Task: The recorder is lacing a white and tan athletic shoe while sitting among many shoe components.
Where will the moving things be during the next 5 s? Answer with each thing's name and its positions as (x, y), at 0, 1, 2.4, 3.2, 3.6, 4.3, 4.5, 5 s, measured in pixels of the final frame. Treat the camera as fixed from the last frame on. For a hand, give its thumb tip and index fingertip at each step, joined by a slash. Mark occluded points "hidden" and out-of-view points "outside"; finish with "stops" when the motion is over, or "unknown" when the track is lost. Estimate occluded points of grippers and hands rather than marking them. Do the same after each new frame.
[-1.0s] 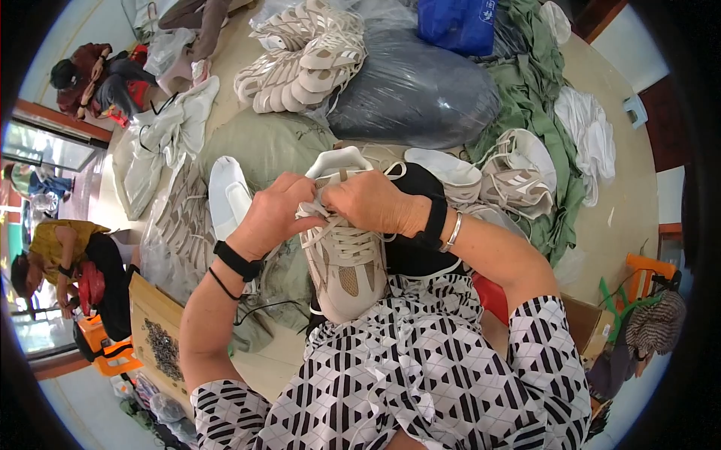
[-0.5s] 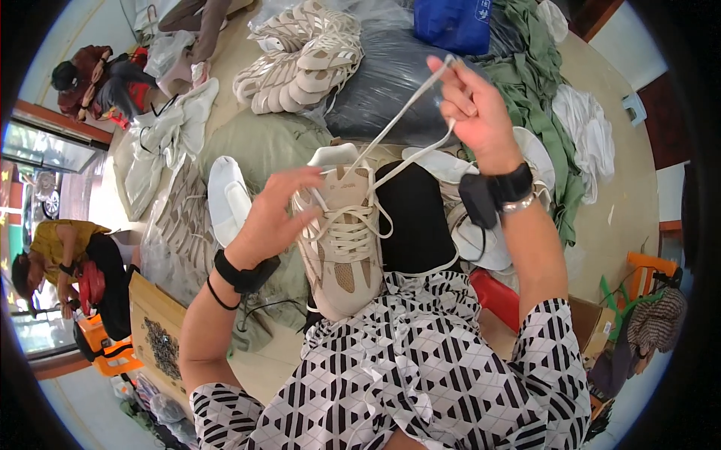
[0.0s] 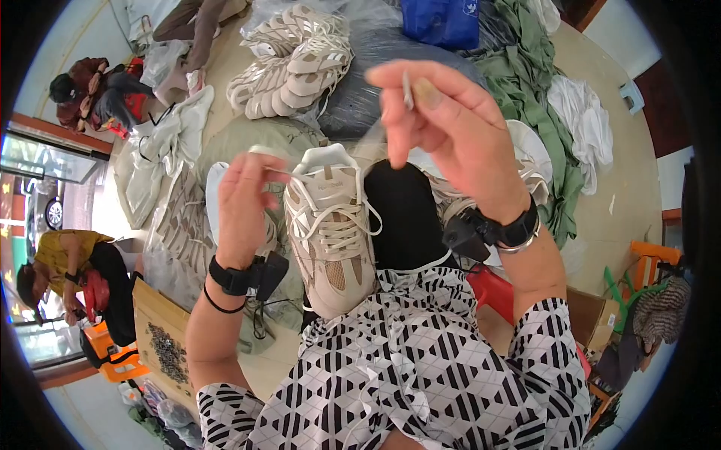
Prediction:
white and tan athletic shoe upper: (331, 236) (331, 236) (334, 237) (331, 240) (331, 242) (330, 238) (327, 237) (311, 243)
cream shoelace: (336, 214) (335, 210) (337, 215) (333, 215) (333, 218) (336, 214) (331, 216) (303, 228)
left hand: (269, 162)/(285, 165) (195, 207)/(204, 198) (301, 205)/(296, 208) (301, 207)/(297, 212) (307, 204)/(295, 212) (295, 210)/(301, 225) (273, 189)/(294, 203) (265, 186)/(280, 187)
right hand: (419, 90)/(378, 79) (373, 187)/(372, 185) (359, 193)/(362, 191) (322, 193)/(317, 192) (320, 200)/(310, 199) (373, 181)/(367, 169) (376, 198)/(363, 182) (357, 200)/(343, 175)

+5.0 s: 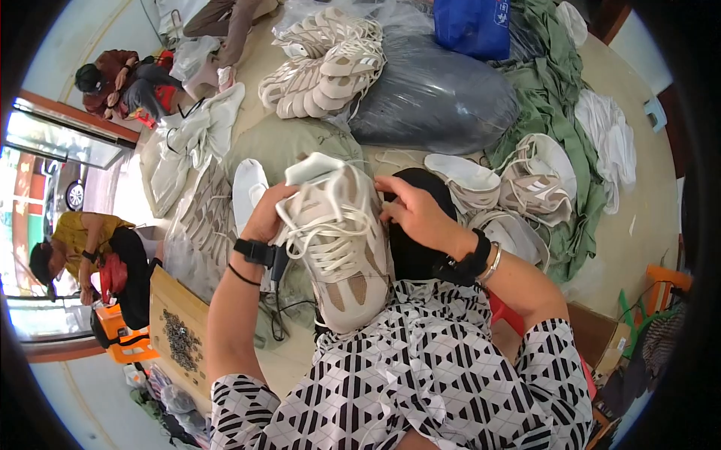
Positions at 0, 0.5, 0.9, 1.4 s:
white and tan athletic shoe upper: (338, 245) (264, 260) (324, 251) (255, 343)
cream shoelace: (331, 229) (229, 265) (312, 235) (288, 386)
white and tan athletic shoe upper: hidden (339, 257) (369, 253) hidden
left hand: (296, 185)/(311, 187) (235, 218)/(255, 197) (264, 182)/(296, 187) (183, 280)/(223, 274)
right hand: (387, 206)/(375, 180) (362, 187)/(359, 185) (333, 173)/(332, 189) (317, 361)/(227, 262)

